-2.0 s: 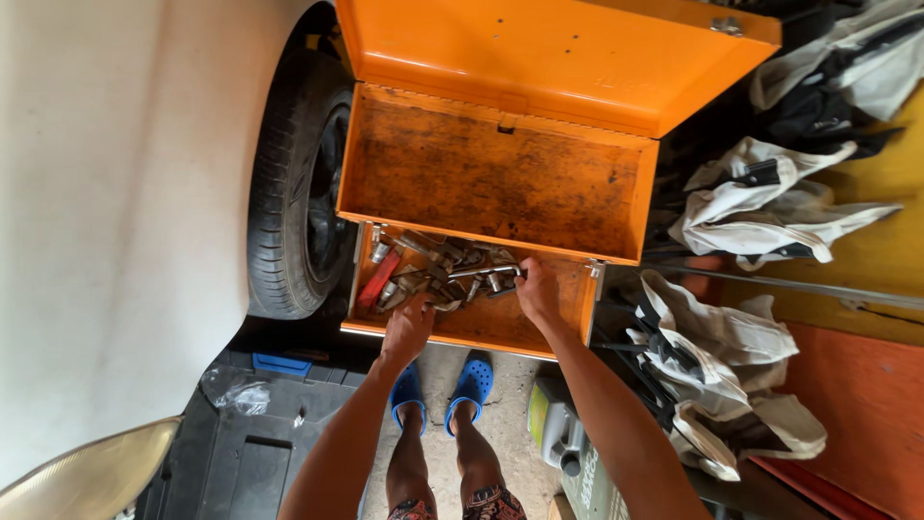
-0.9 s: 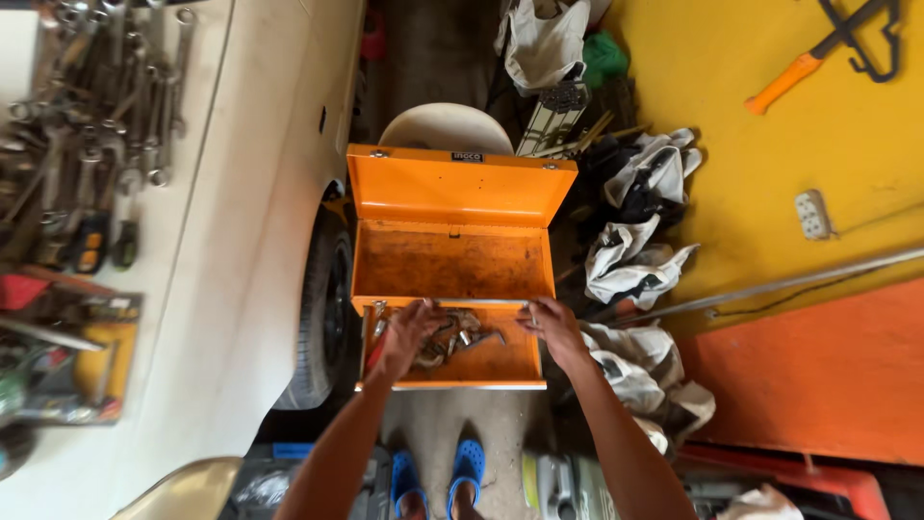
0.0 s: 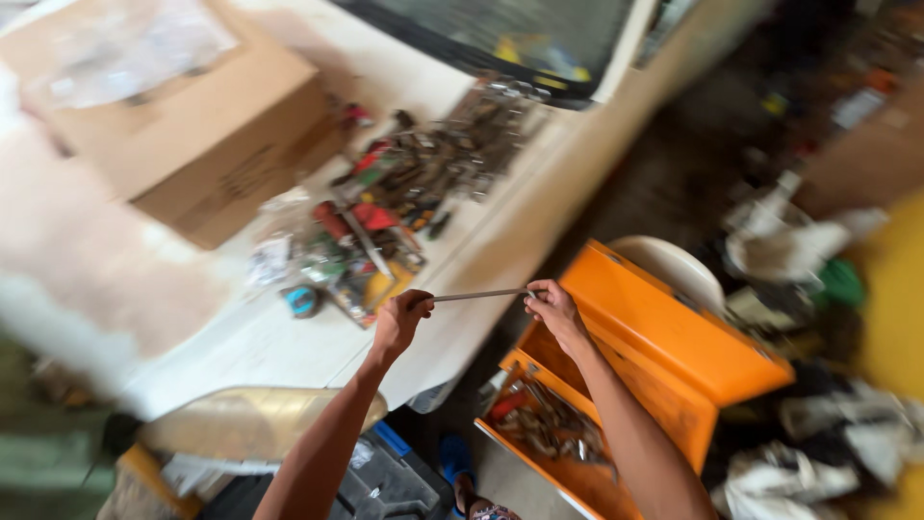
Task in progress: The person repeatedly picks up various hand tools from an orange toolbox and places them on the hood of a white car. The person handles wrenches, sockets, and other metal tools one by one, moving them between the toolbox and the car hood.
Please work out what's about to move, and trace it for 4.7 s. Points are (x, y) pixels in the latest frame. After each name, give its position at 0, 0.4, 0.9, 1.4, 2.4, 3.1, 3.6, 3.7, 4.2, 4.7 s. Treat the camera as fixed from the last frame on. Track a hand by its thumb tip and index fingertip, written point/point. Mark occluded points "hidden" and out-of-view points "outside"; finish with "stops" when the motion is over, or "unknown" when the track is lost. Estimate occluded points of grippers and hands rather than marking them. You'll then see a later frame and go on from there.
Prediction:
long silver L-shaped wrench: (476, 295) (416, 248) (395, 165) (383, 154) (363, 161) hidden hidden hidden hidden hidden
left hand: (428, 302)/(429, 298) (367, 272)/(368, 270) (355, 203)/(356, 205) (351, 194)/(342, 180) (420, 236)/(410, 215) (562, 329)/(558, 299) (644, 386)/(643, 345) (645, 392)/(644, 349) (634, 390)/(635, 358) (620, 394)/(623, 371)
right hand: (528, 300)/(529, 290) (462, 232)/(458, 229) (436, 155)/(432, 147) (423, 138)/(419, 133) (471, 234)/(468, 217) (596, 348)/(610, 325) (686, 426)/(715, 405) (687, 432)/(716, 409) (676, 434)/(698, 410) (667, 440)/(686, 416)

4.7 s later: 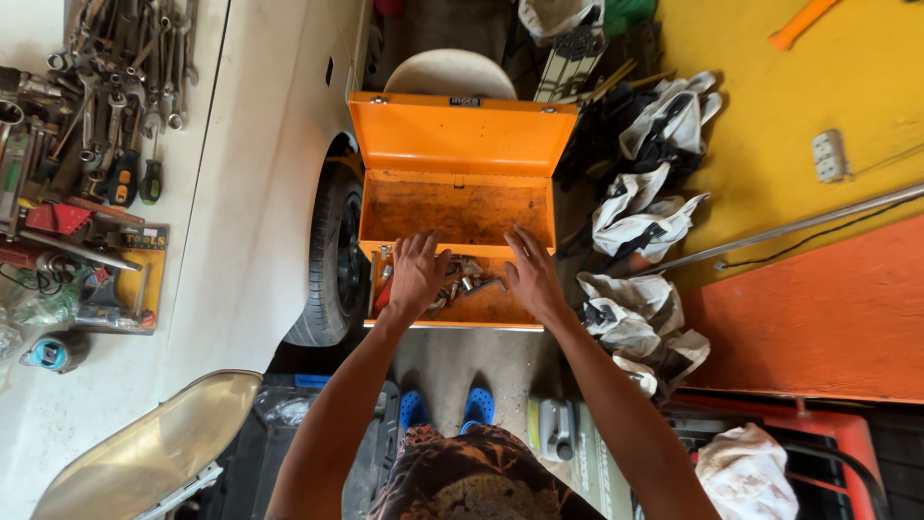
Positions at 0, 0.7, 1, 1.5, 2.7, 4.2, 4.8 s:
dark hex key: (488, 283) (488, 283) (488, 283) (477, 285) (463, 246) (197, 275) (123, 189)
left hand: (446, 251)/(439, 229) (444, 296)/(444, 289) (447, 282)/(449, 269) (453, 283)/(452, 277) (448, 251)/(440, 246) (166, 296)/(176, 288) (89, 215)/(95, 217)
right hand: (506, 262)/(509, 232) (485, 296)/(482, 289) (492, 278)/(488, 271) (497, 284)/(490, 274) (488, 268)/(487, 261) (221, 266)/(224, 255) (162, 180)/(161, 171)

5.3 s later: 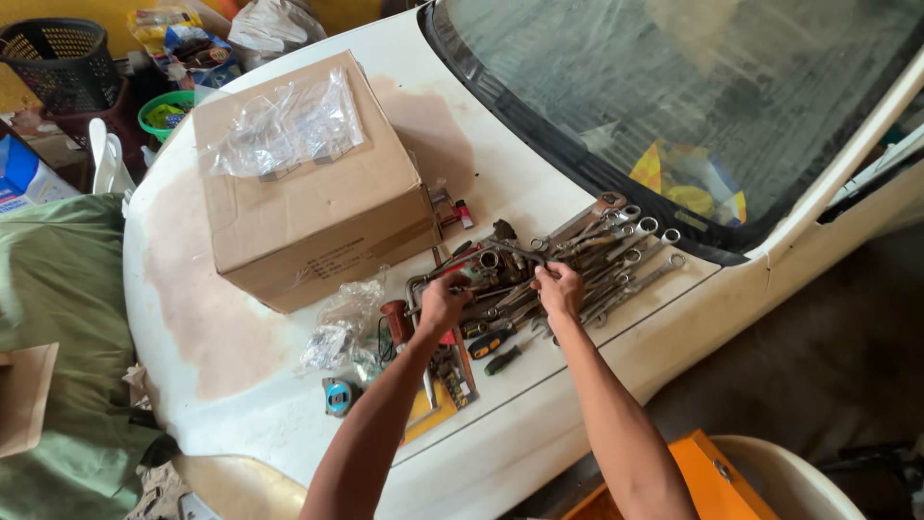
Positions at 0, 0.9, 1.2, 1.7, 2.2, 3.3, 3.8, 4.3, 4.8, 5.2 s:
left hand: (470, 291)/(467, 277) (482, 293)/(473, 277) (485, 293)/(481, 269) (514, 402)/(516, 379) outside outside outside outside outside outside
right hand: (538, 270)/(541, 267) (525, 295)/(534, 285) (564, 324)/(586, 295) outside/(665, 507) outside outside outside outside outside outside

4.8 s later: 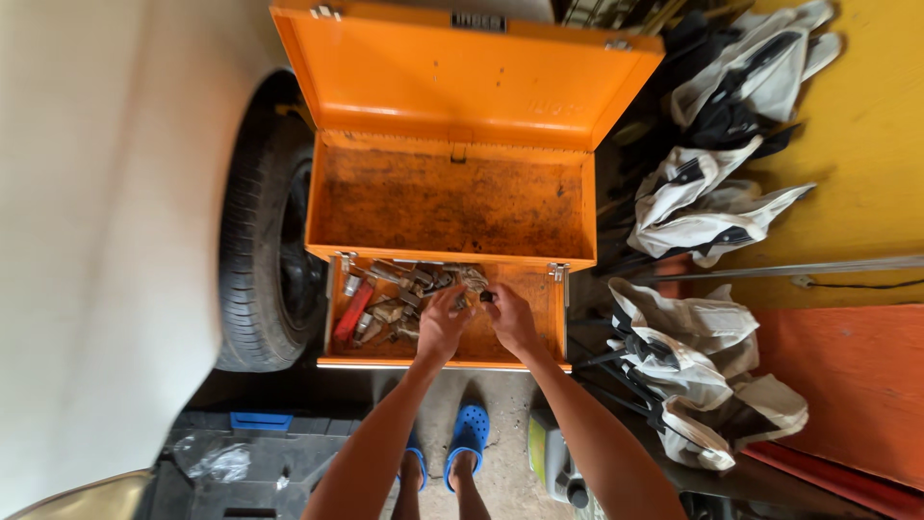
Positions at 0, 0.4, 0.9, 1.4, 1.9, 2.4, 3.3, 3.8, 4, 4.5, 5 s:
chrome socket: (487, 296) (495, 318) (557, 291) (471, 268) (99, 293) outside outside outside hidden hidden hidden
small metal socket: (459, 302) (478, 319) (498, 291) (387, 295) (70, 345) outside outside hidden hidden hidden hidden
left hand: (471, 309)/(462, 286) (479, 325)/(483, 304) (499, 300)/(504, 279) (354, 275)/(400, 301) (18, 369)/(73, 325) outside outside outside outside outside outside
right hand: (484, 302)/(489, 288) (505, 326)/(492, 311) (564, 300)/(549, 278) (471, 284)/(462, 253) (103, 326)/(99, 276) outside outside outside outside outside outside

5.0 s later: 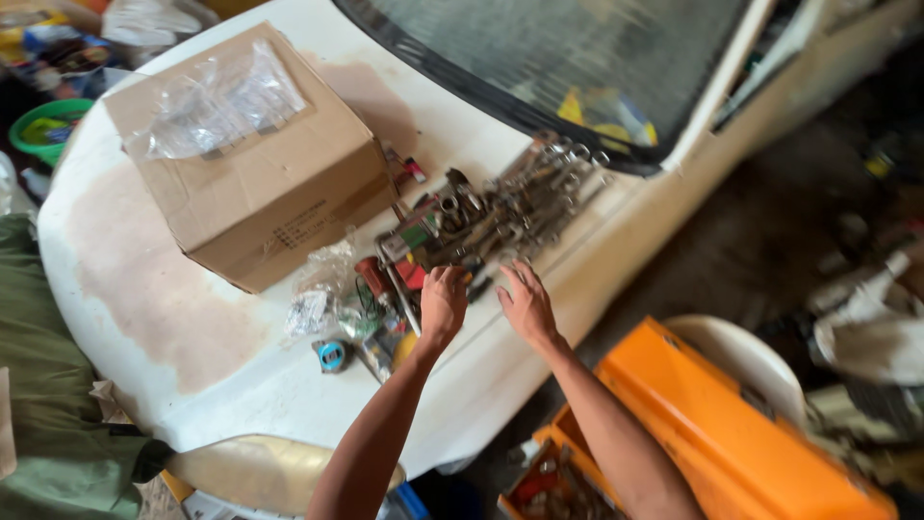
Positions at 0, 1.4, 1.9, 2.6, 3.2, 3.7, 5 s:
crumpled brown sandpaper piece: hidden (557, 482) (557, 482) (557, 482) (557, 482) (562, 480) (600, 490)
left hand: (460, 281)/(462, 269) (703, 501)/(708, 471) (663, 493)/(668, 465) (540, 486)/(547, 473) (558, 468)/(562, 464) (551, 461)/(551, 450) (606, 509)/(608, 485)
right hand: (498, 287)/(503, 265) outside outside outside (565, 502)/(582, 486) (567, 504)/(582, 490) outside/(617, 501)

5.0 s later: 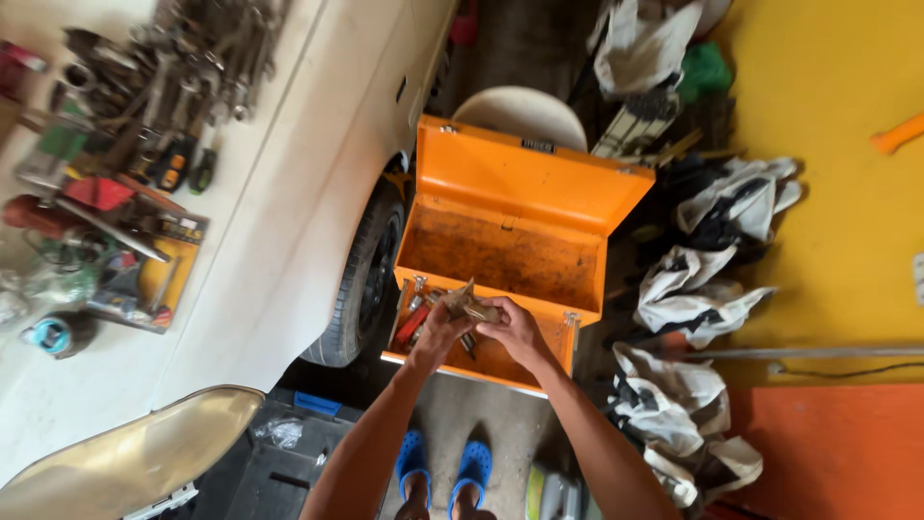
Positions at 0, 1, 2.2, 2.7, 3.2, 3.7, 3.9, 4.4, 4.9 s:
crumpled brown sandpaper piece: (466, 305) (545, 295) (302, 249) (194, 248) (154, 176) (83, 93) (88, 101) (23, 98) (23, 98)
left hand: (473, 317)/(470, 296) (517, 269)/(536, 263) (314, 271)/(317, 258) (231, 270)/(235, 272) (199, 214)/(192, 208) (99, 134)/(88, 128) (108, 141)/(99, 129) (132, 158)/(127, 146) (275, 215)/(277, 188)
right hand: (479, 321)/(479, 304) (558, 274)/(553, 266) (321, 272)/(323, 254) (239, 265)/(232, 257) (209, 205)/(202, 199) (145, 152)/(145, 147) (155, 158)/(151, 154) (180, 156)/(180, 148) (285, 185)/(280, 175)

